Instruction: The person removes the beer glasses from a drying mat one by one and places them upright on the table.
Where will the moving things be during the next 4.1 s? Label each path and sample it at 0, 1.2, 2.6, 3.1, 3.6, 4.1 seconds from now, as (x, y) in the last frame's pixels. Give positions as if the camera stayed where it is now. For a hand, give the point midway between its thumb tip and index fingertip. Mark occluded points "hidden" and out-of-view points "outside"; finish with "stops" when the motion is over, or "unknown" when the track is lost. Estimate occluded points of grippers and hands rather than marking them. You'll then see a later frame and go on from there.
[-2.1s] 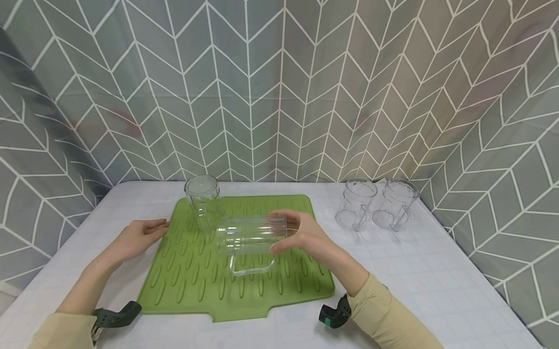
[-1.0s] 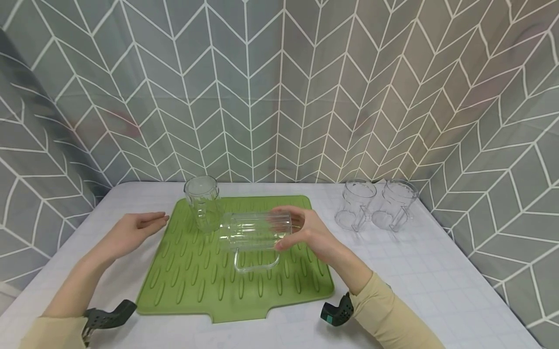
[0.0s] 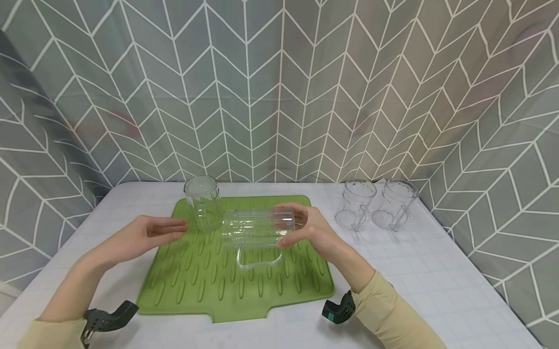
left hand: (178, 229) (201, 238) (210, 243) (211, 243) (209, 243) (207, 238)

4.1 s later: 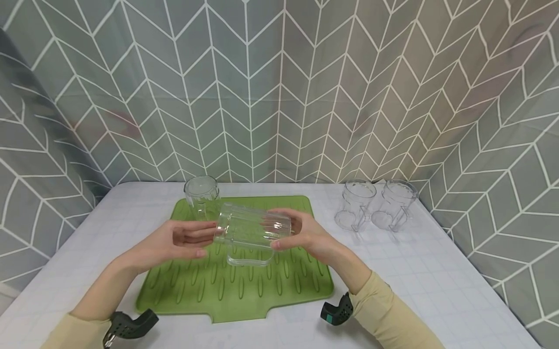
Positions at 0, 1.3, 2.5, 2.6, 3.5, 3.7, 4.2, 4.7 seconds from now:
clear glass beer mug: (253, 228) (249, 233) (248, 239) (248, 239) (250, 239) stops
right hand: (266, 230) (258, 240) (254, 244) (253, 245) (248, 247) stops

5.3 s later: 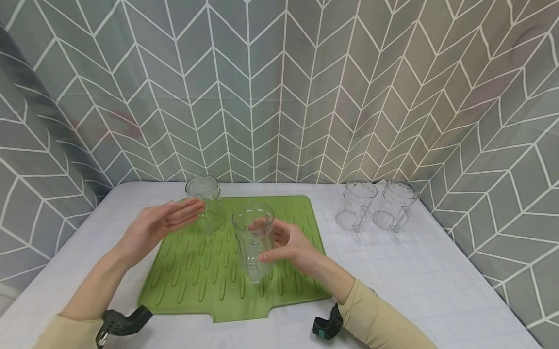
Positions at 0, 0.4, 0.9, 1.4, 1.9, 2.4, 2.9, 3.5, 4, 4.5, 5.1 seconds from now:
clear glass beer mug: (255, 240) (255, 240) (255, 241) (255, 240) (256, 240) (263, 238) (268, 237) (285, 238) (298, 238) (311, 238) (325, 240)
left hand: (181, 202) (161, 193) (153, 203) (156, 215) (158, 220) stops
right hand: (252, 241) (252, 242) (253, 243) (254, 242) (254, 242) (260, 240) (266, 240) (283, 238) (298, 239) (311, 240) (328, 241)

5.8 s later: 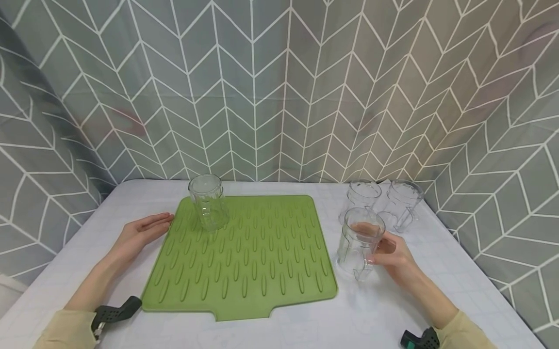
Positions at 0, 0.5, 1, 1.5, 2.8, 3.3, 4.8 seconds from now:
clear glass beer mug: (359, 241) (377, 243) (385, 242) (400, 242) (424, 247) (425, 243) (426, 242)
right hand: (362, 243) (380, 244) (391, 243) (405, 243) (429, 247) (431, 244) (434, 242)

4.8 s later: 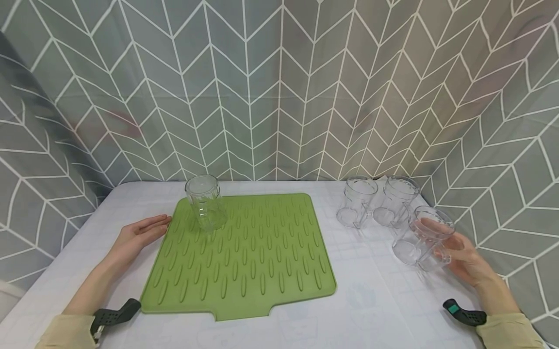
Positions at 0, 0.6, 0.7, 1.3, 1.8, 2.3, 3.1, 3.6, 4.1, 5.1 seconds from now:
right hand: (431, 237) (439, 235) (439, 233) (457, 218) (452, 209) (391, 216) (323, 212) (290, 213) (268, 210) (228, 192)

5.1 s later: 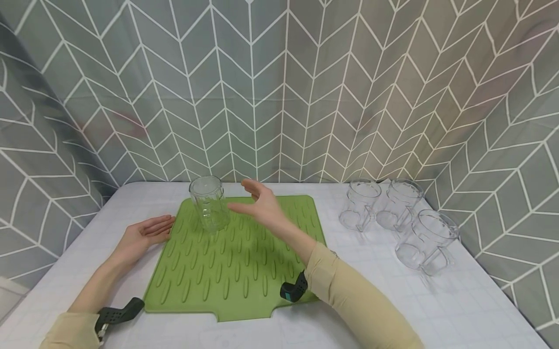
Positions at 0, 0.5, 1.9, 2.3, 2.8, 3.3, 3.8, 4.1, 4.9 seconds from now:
clear glass beer mug: (210, 203) (210, 203) (211, 204) (212, 204) (216, 204) (220, 204) (224, 206) (228, 206) (238, 207)
right hand: (232, 193) (214, 191) (205, 192) (206, 192) (214, 191) (219, 193) (223, 197) (229, 198) (244, 205)

